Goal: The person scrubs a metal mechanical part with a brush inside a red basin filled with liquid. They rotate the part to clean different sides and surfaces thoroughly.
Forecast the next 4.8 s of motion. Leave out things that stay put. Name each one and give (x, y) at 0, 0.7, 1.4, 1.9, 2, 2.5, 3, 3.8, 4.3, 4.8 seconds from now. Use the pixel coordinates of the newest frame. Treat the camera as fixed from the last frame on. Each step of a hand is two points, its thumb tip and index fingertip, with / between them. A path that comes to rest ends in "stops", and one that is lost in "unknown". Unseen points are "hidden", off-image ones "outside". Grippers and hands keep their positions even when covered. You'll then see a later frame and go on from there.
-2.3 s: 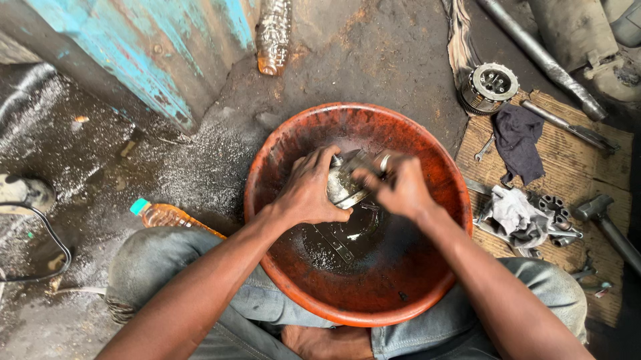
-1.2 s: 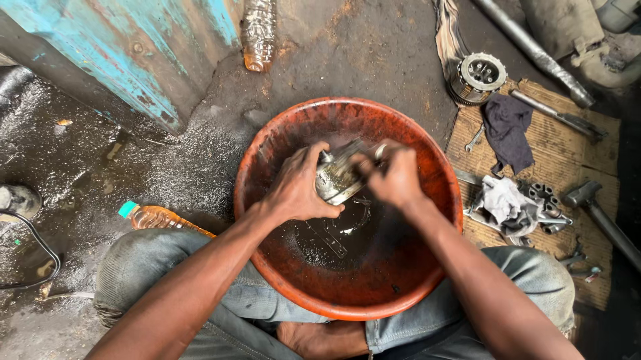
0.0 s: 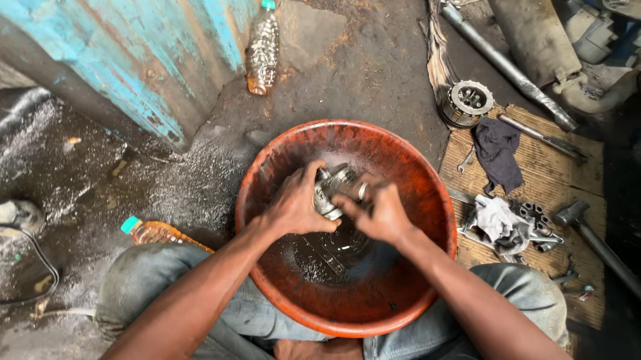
small dark brush: (348, 190) (358, 184) (360, 178) (360, 182) (360, 181) (363, 177) (351, 184) (365, 190) (361, 190) (367, 181)
right hand: (349, 197)/(348, 187) (351, 189)/(354, 185) (364, 187)/(361, 180) (371, 193)/(357, 183) (368, 187)/(363, 181) (369, 190)/(363, 182) (370, 204)/(357, 182) (372, 201)/(366, 188) (374, 200)/(367, 186) (366, 187)/(373, 184)

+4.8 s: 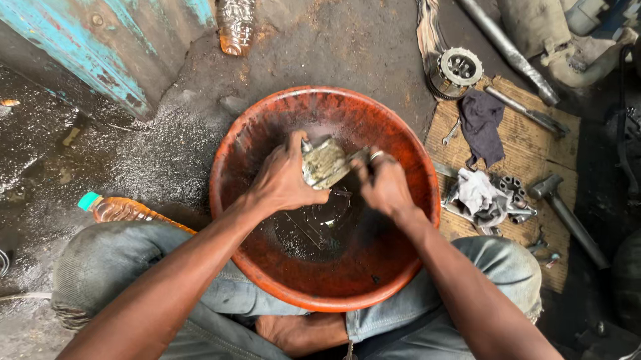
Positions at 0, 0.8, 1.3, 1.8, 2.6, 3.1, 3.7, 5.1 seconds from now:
small dark brush: (356, 158) (361, 161) (363, 163) (349, 188) (341, 166) (354, 172) (344, 174) (343, 175)
right hand: (354, 165)/(361, 161) (354, 170)/(374, 180) (365, 168)/(360, 163) (352, 195)/(357, 187) (352, 172)/(350, 166) (368, 176)/(358, 174) (354, 176)/(346, 174) (363, 177)/(356, 176)

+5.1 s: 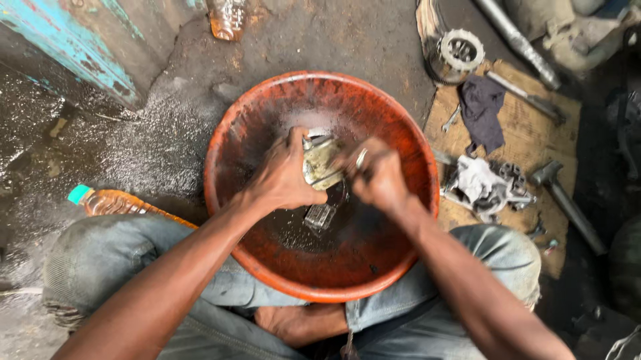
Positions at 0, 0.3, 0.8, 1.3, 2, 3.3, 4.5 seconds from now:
silver metal engine cover: (320, 161) (320, 160) (317, 159) (315, 159) (307, 161) (299, 143) (305, 158)
small dark brush: (340, 165) (338, 163) (337, 161) (326, 159) (306, 179) (330, 194) (329, 151)
left hand: (320, 189)/(303, 130) (321, 191)/(303, 131) (320, 192)/(302, 130) (319, 191)/(303, 132) (307, 194)/(297, 121) (295, 175)/(275, 106) (306, 189)/(289, 121)
right hand: (361, 167)/(354, 166) (364, 170)/(344, 159) (363, 171)/(344, 162) (345, 165)/(343, 167) (318, 178)/(306, 173) (330, 209)/(333, 193) (322, 154)/(330, 155)

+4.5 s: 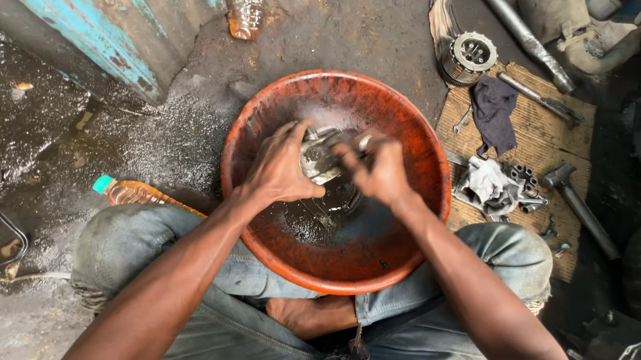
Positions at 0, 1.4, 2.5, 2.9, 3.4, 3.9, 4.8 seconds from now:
silver metal engine cover: (320, 156) (326, 156) (328, 157) (326, 156) (331, 157) stops
small dark brush: (344, 150) (355, 154) (372, 151) (367, 153) (367, 148) (361, 137) (362, 154)
small rectangular metal sleeve: hidden hidden (362, 149) (356, 147) (359, 138) stops
left hand: (321, 186)/(306, 120) (322, 186)/(313, 123) (318, 188)/(311, 122) (327, 188)/(313, 123) (328, 185)/(315, 125) (327, 194)/(318, 130) (321, 198)/(325, 137)
right hand: (337, 153)/(344, 154) (363, 166)/(351, 163) (379, 154)/(369, 147) (351, 153)/(360, 155) (343, 144)/(361, 158) (351, 146)/(367, 147) (365, 171)/(360, 157)

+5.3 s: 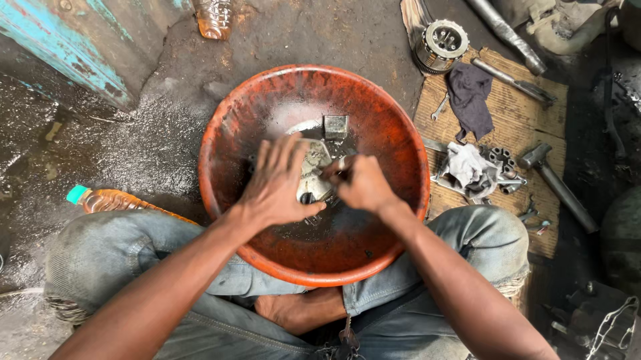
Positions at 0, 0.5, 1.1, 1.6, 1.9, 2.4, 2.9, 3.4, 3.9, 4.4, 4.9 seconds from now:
small dark brush: (332, 174) (330, 183) (330, 169) (335, 174) (336, 182) (336, 151) (335, 151) (326, 136) (326, 143) (336, 125) (335, 130)
right hand: (337, 180)/(326, 177) (328, 177)/(324, 174) (326, 165)/(328, 164) (329, 167)/(329, 168) (329, 176)/(325, 173) (334, 156)/(338, 162) (332, 151)/(337, 155) (322, 142)/(318, 139) (329, 149)/(326, 142) (331, 135)/(329, 118) (342, 140)/(336, 129)

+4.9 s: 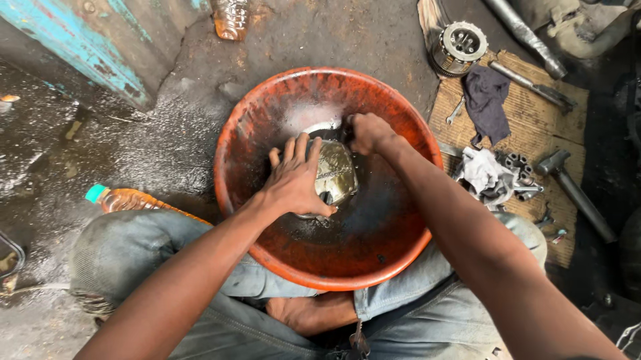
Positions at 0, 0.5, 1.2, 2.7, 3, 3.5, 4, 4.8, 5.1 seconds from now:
silver metal engine cover: (329, 175) (325, 178) (321, 175) (319, 179) stops
small dark brush: (348, 132) (332, 142) (343, 186) (337, 140) (353, 148) (322, 169) (328, 171) (333, 173) (341, 187)
right hand: (355, 143)/(349, 132) (333, 145)/(330, 143) (362, 195)/(344, 179) (349, 150)/(335, 138) (368, 160)/(366, 154) (341, 176)/(321, 169) (342, 175)/(328, 169) (348, 175)/(336, 168) (355, 187)/(345, 181)

